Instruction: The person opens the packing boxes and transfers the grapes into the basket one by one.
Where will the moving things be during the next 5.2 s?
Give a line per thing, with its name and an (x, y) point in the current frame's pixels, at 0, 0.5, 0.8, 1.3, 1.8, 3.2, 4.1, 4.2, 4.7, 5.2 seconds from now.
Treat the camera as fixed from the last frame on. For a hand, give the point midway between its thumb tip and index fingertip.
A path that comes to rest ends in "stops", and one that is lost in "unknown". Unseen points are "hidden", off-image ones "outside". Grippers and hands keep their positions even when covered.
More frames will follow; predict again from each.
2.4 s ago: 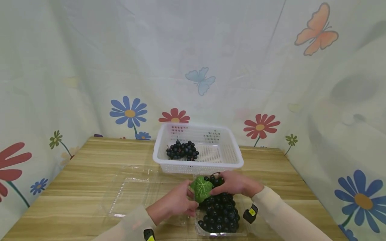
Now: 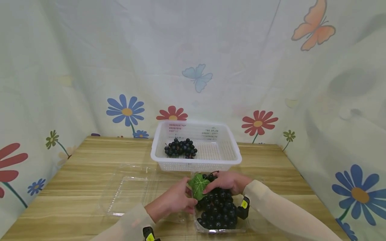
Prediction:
large bunch of dark grapes with a green leaf: (217, 203) (218, 201) (219, 198) (220, 193) (222, 188) (226, 136) (218, 127) (217, 128) (214, 135) (211, 140)
right hand: (200, 186) (202, 182) (204, 172) (207, 174) (208, 169) (219, 122) (211, 116) (211, 117) (208, 124) (206, 130)

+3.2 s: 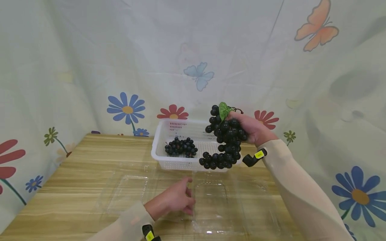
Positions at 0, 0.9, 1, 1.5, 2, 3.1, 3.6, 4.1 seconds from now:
large bunch of dark grapes with a green leaf: (227, 136) (219, 127) (218, 128) (215, 134) (212, 140) (210, 147) stops
right hand: (220, 122) (212, 115) (212, 116) (209, 123) (206, 129) (208, 136) (209, 134) (211, 134)

